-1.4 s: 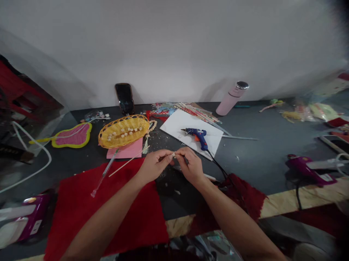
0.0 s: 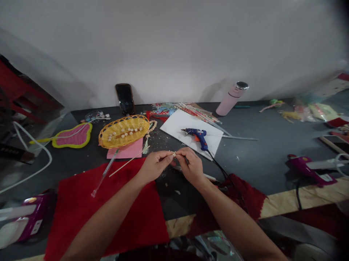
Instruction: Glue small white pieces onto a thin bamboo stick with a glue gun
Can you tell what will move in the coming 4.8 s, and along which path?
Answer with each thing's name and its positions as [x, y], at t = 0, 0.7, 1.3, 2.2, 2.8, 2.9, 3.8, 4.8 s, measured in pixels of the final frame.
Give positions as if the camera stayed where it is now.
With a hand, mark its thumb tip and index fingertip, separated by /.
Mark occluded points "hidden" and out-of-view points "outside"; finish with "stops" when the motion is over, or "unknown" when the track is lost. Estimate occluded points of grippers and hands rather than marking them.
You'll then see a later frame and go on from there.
thin bamboo stick: [168, 156] [168, 157] [164, 152] [155, 148] [150, 143] [151, 142] [154, 143] [156, 146]
red-handled pruning shears: [206, 177] [206, 177] [206, 177] [191, 177] [181, 152] [182, 152] [173, 155] [172, 157]
left hand: [174, 156]/[179, 159] [173, 157]/[179, 160] [167, 151]/[169, 151] [160, 147]/[161, 148] [154, 141]/[154, 144] [155, 141]/[155, 144] [158, 143]/[159, 145] [160, 146]/[161, 147]
right hand: [178, 155]/[175, 156] [178, 155]/[176, 156] [179, 153]/[175, 154] [195, 184]/[198, 183] [183, 158]/[185, 157] [184, 160]/[186, 160] [180, 166]/[175, 164] [175, 164]/[173, 149]

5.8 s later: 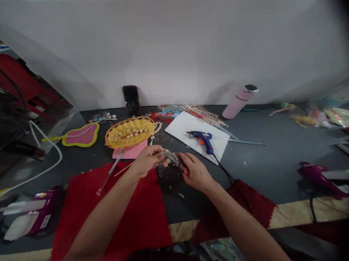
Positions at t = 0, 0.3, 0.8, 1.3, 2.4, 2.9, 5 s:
thin bamboo stick: [161, 152] [161, 150] [162, 151] [162, 151] [164, 151] [165, 154] [148, 166]
red-handled pruning shears: [179, 162] [179, 160] [180, 160] [181, 160] [181, 160] [183, 160] [196, 163]
left hand: [168, 154]/[163, 157] [167, 150]/[167, 154] [167, 152]/[164, 157] [167, 152]/[163, 157] [167, 153]/[165, 157] [170, 154]/[168, 159] [157, 153]/[160, 154]
right hand: [186, 171]/[175, 156] [186, 170]/[177, 155] [187, 168]/[179, 152] [187, 168]/[178, 153] [186, 167]/[179, 151] [186, 169]/[180, 157] [159, 115]/[157, 116]

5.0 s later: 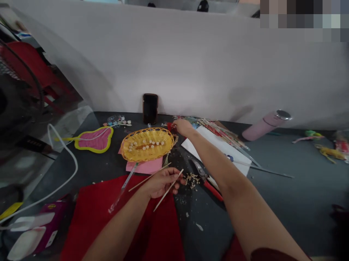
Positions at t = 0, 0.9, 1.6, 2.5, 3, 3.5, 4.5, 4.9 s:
thin bamboo stick: [168, 190] [168, 191] [169, 194] [184, 183] [185, 188] [185, 195] stops
small white piece: hidden hidden hidden [193, 181] [191, 184] [191, 193] stops
left hand: [179, 176]/[181, 177] [179, 176]/[182, 176] [180, 178]/[182, 176] [188, 186]/[189, 175] [190, 190]/[190, 183] [192, 197]/[191, 194] [191, 197]/[190, 198] [191, 197]/[190, 199]
right hand: [177, 127]/[174, 127] [179, 131]/[178, 130] [193, 167]/[190, 167] [196, 183]/[193, 180] [193, 186]/[190, 182] [193, 195]/[191, 192] stops

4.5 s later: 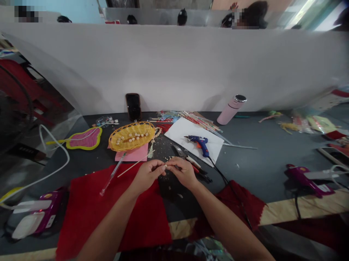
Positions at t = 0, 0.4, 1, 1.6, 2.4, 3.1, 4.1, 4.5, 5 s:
thin bamboo stick: [162, 167] [162, 167] [161, 167] [161, 167] [158, 164] [156, 160] [154, 160] [156, 163] [157, 163]
red-handled pruning shears: [194, 166] [194, 166] [194, 166] [194, 166] [189, 163] [190, 156] [175, 172] stops
left hand: [165, 167]/[167, 169] [165, 167]/[167, 170] [165, 167]/[167, 169] [165, 167]/[166, 171] [162, 163]/[162, 168] [160, 161]/[161, 160] [159, 160]/[161, 163] [160, 163]/[161, 166] [161, 163]/[162, 169]
right hand: [167, 167]/[165, 166] [168, 167]/[164, 165] [167, 167]/[164, 166] [167, 167]/[164, 165] [188, 167]/[190, 162] [184, 169]/[180, 161] [180, 178]/[175, 177] [179, 180]/[172, 163] [181, 179]/[172, 164]

